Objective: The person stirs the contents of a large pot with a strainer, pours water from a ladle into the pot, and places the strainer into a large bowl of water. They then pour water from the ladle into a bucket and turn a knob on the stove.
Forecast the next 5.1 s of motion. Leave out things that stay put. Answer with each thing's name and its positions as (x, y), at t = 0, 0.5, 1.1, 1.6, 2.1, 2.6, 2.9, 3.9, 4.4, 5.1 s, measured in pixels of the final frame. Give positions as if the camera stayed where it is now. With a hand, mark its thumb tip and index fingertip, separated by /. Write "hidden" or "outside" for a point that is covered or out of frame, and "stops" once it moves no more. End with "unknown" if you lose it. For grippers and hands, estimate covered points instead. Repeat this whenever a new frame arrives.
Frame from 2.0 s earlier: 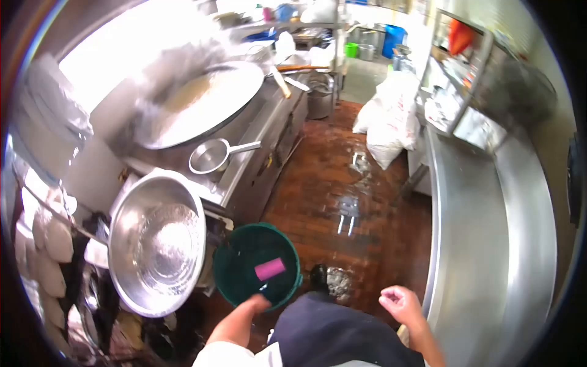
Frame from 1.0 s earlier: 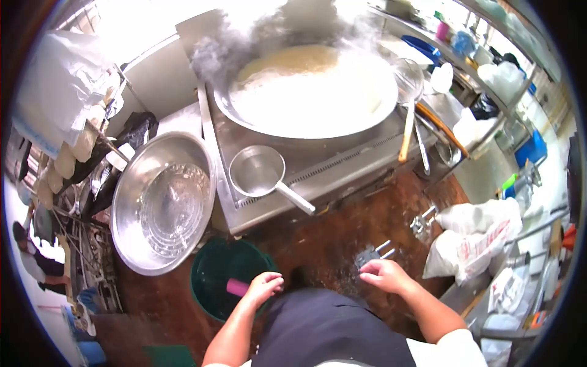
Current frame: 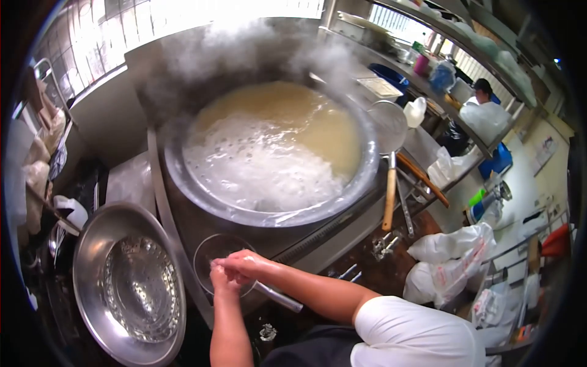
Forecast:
steel ladle scoop with metal handle: (229, 268) (229, 268) (232, 269) (228, 266) (221, 292) (215, 308) (215, 306) (216, 303) (217, 318) (161, 298)
mesh strainer with wooden handle: (388, 141) (388, 141) (385, 142) (402, 126) (337, 110) (253, 138) (233, 158) (265, 185) (239, 231) (242, 254)
left hand: (220, 258)/(221, 262) (237, 271)/(221, 265) (269, 287)/(274, 284) (235, 274)/(243, 274) (259, 337)/(249, 325) (250, 353)/(245, 340) (250, 354)/(252, 342) (230, 354)/(253, 341) (260, 366)/(255, 354) outside/(198, 350)
right hand: (223, 260)/(229, 270) (389, 204)/(396, 197) (385, 191)/(383, 194) (399, 181)/(403, 181) (376, 166)/(378, 168) (281, 182)/(285, 183) (282, 196)/(284, 197) (348, 265)/(346, 259) (354, 293)/(344, 276) (376, 275)/(361, 263)

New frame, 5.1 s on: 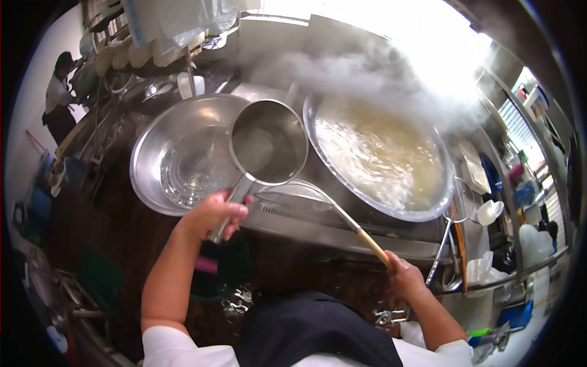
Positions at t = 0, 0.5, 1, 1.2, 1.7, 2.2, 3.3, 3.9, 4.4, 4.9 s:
steel ladle scoop with metal handle: (265, 149) (291, 143) (305, 154) (309, 156) (290, 147) (256, 148) (186, 259) (201, 259) (216, 263) (231, 239)
mesh strainer with wooden handle: (307, 198) (310, 198) (318, 195) (323, 197) (313, 199) (310, 200) (311, 199) (316, 193) (342, 155) (388, 157)
left hand: (245, 208)/(248, 199) (276, 183)/(277, 179) (284, 193)/(286, 188) (287, 195)/(290, 188) (271, 189)/(272, 182) (240, 191)/(240, 183) (183, 311)/(186, 301) (220, 285)/(217, 284) (222, 293)/(223, 288) (221, 295)/(228, 284)
right hand: (391, 269)/(389, 250) (392, 269)/(389, 252) (390, 270)/(388, 251) (390, 270)/(388, 250) (391, 270)/(389, 250) (392, 271)/(389, 251) (387, 272)/(385, 252) (362, 290)/(363, 271) (368, 282)/(371, 264) (403, 241)/(392, 232)

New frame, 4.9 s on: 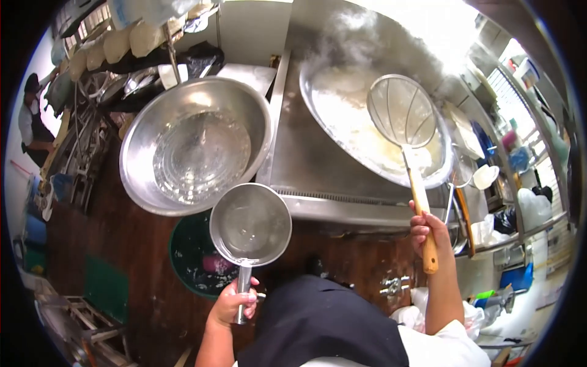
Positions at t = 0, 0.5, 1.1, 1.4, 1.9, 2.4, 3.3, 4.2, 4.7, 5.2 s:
steel ladle scoop with metal handle: (249, 231) (272, 195) (256, 208) (259, 208) (267, 198) (278, 196) (282, 128) (318, 125) (285, 131) (250, 142)
mesh strainer with wooden handle: (405, 128) (447, 119) (387, 79) (362, 82) (363, 112) (340, 148) (336, 175) (339, 173) (331, 175) (346, 171)
left hand: (251, 295)/(255, 280) (269, 250)/(274, 239) (263, 260)/(255, 261) (265, 259)/(257, 260) (267, 250)/(269, 246) (279, 254)/(276, 247) (265, 184)/(260, 177) (294, 172)/(288, 167) (265, 181)/(261, 174) (239, 197)/(235, 190)
right hand: (427, 209)/(414, 201) (439, 155)/(440, 158) (387, 109)/(388, 112) (383, 123)/(383, 125) (408, 172)/(398, 170) (406, 235)/(404, 215) (427, 236)/(422, 215) (425, 226)/(417, 203) (429, 230)/(420, 208) (438, 235)/(431, 213)

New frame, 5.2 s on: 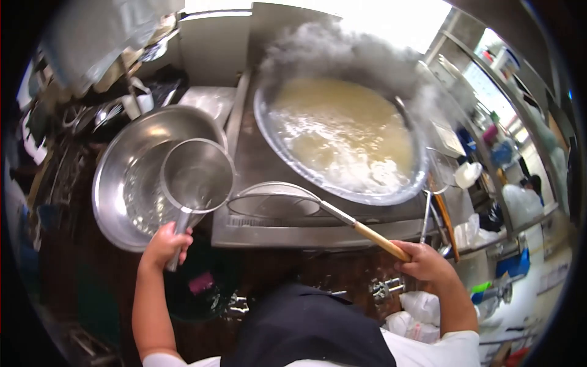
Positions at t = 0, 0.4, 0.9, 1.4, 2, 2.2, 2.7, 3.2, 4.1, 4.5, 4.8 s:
steel ladle scoop with metal handle: (195, 183) (212, 205) (227, 227) (229, 227) (228, 227) (232, 223) (211, 211) (223, 169) (218, 155) (190, 162) (218, 197)
mesh strainer with wooden handle: (295, 203) (386, 143) (392, 169) (333, 151) (313, 125) (309, 135) (298, 206) (279, 212) (281, 208) (310, 177) (392, 100)
left hand: (189, 239)/(187, 231) (206, 271)/(204, 261) (228, 281)/(227, 274) (223, 278)/(233, 275) (228, 279)/(232, 272) (236, 278)/(239, 269) (210, 289)/(210, 275) (206, 233)/(206, 221) (189, 220)/(187, 205) (194, 242)/(192, 226) (220, 271)/(218, 255)
right hand: (401, 264)/(393, 240) (435, 240)/(433, 229) (403, 229)/(406, 229) (361, 185)/(357, 189) (344, 176)/(339, 177) (363, 217)/(356, 209) (395, 269)/(387, 248) (394, 258)/(382, 232) (396, 255)/(385, 230) (422, 259)/(420, 232) (434, 208)/(438, 194)

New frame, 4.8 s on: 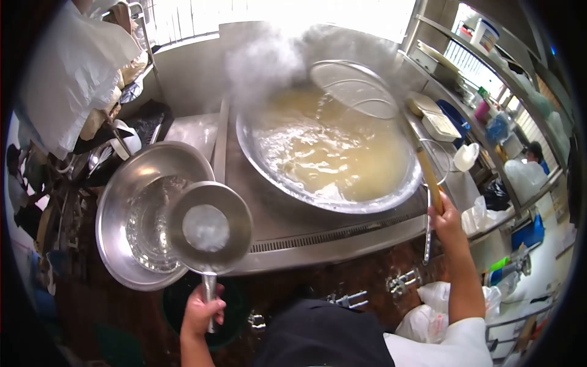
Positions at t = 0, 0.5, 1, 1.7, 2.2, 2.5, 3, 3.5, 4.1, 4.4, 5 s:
steel ladle scoop with metal handle: (209, 233) (230, 258) (227, 264) (229, 259) stops
mesh strainer with wooden handle: (370, 103) (399, 116) (339, 119) (299, 139) (290, 173) (275, 190) (340, 121) (400, 114) (365, 165) (352, 168) (310, 176)
left hand: (222, 303)/(218, 287) (247, 308)/(242, 300) (245, 306)/(243, 308) (241, 304)/(239, 304) (245, 300)/(245, 299) stops
right hand: (431, 208)/(434, 192) (406, 160)/(409, 158) (358, 156)/(359, 159) (340, 193)/(335, 192) (357, 270)/(356, 254) (358, 280)/(359, 261) (384, 226)/(386, 213) (415, 161)/(415, 159) (406, 209)/(406, 207) (399, 223)/(394, 222) (368, 273)/(365, 262)

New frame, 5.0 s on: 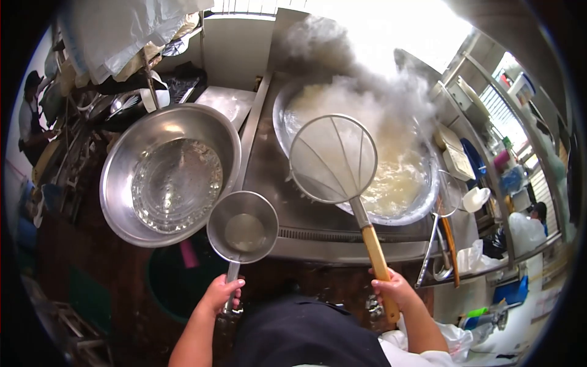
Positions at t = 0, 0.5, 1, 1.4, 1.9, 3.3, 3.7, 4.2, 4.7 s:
mesh strainer with wooden handle: (341, 175) (375, 144) (423, 163) (397, 173) (359, 177) (420, 134) (375, 129) (339, 125) (333, 150)
right hand: (373, 281)/(371, 270) (400, 248)/(405, 237) (424, 207)/(424, 208) (412, 229)/(408, 227) (393, 267)/(385, 257) (426, 179)/(427, 177) (380, 161)/(380, 164) (352, 169)/(353, 170) (362, 227)/(354, 220)

